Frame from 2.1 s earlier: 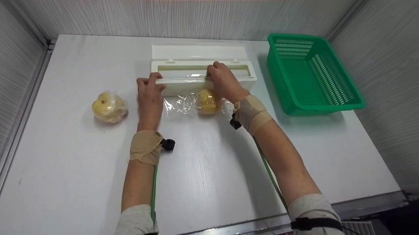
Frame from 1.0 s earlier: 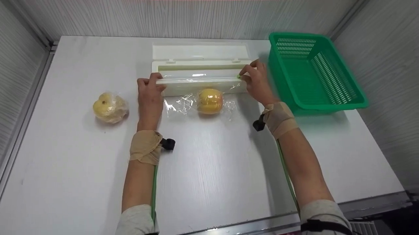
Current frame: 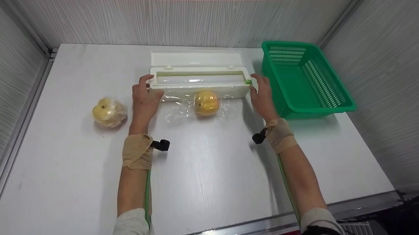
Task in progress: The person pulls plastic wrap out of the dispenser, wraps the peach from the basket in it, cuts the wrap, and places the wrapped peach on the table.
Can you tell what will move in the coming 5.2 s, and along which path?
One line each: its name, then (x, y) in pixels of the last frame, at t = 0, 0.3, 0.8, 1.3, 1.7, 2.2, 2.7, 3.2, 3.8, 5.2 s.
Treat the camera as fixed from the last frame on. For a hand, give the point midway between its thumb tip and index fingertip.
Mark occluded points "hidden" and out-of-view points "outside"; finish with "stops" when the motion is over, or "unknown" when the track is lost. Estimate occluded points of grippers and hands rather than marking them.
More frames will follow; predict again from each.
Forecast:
yellow and red peach: (207, 103) (207, 103) (208, 104) (208, 107) (208, 114) (208, 123) (210, 130) (213, 126) (218, 121) (207, 111)
sheet of clear plastic wrap: (196, 106) (196, 106) (208, 105) (207, 108) (209, 115) (207, 126) (206, 134) (216, 129) (223, 123) (216, 112)
left hand: (156, 82) (154, 79) (204, 102) (202, 104) (202, 113) (203, 119) (203, 123) (212, 113) (213, 116) (207, 108)
right hand: (247, 79) (222, 95) (215, 102) (214, 105) (210, 113) (209, 123) (210, 127) (213, 120) (221, 112) (225, 92)

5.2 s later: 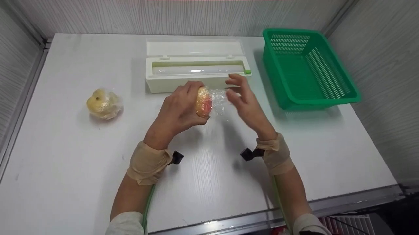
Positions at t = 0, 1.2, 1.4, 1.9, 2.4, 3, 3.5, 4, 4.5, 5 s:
yellow and red peach: (202, 102) (221, 111) (223, 113) (224, 114) (222, 104) (219, 105) (213, 100) (210, 97) stops
sheet of clear plastic wrap: (211, 103) (221, 110) (223, 111) (224, 114) (223, 104) (222, 105) (222, 104) (217, 99) stops
left hand: (203, 99) (224, 108) (227, 109) (229, 109) (226, 96) (228, 99) (216, 87) (208, 79) (210, 81) (211, 83)
right hand: (221, 82) (220, 89) (224, 89) (224, 87) (225, 86) (225, 90) (229, 86) (223, 95) (228, 89) (233, 85)

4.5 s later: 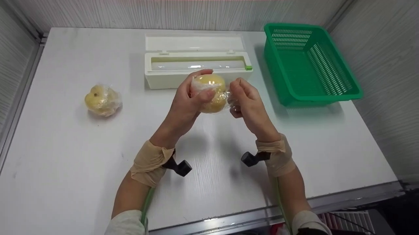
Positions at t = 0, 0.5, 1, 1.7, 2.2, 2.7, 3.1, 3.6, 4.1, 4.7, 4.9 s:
yellow and red peach: (209, 93) (211, 94) (212, 94) (218, 102) (220, 110) (222, 106) (222, 108) (226, 110) (186, 97) (136, 94) (138, 99)
sheet of clear plastic wrap: (216, 95) (219, 94) (213, 95) (218, 104) (220, 110) (223, 106) (222, 107) (226, 108) (189, 97) (140, 93) (142, 98)
left hand: (211, 77) (212, 79) (216, 83) (223, 89) (217, 81) (218, 81) (209, 73) (217, 80) (190, 88) (139, 88) (139, 92)
right hand: (229, 85) (234, 81) (219, 87) (234, 79) (218, 89) (224, 90) (222, 90) (227, 91) (218, 85) (219, 80) (219, 80)

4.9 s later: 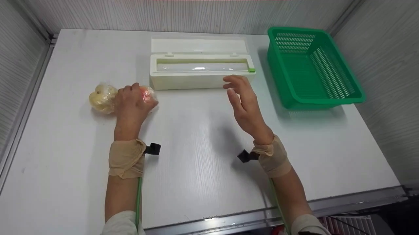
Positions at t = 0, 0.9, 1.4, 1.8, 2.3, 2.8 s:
left hand: (144, 92) (160, 71) unknown
right hand: (223, 81) (258, 71) unknown

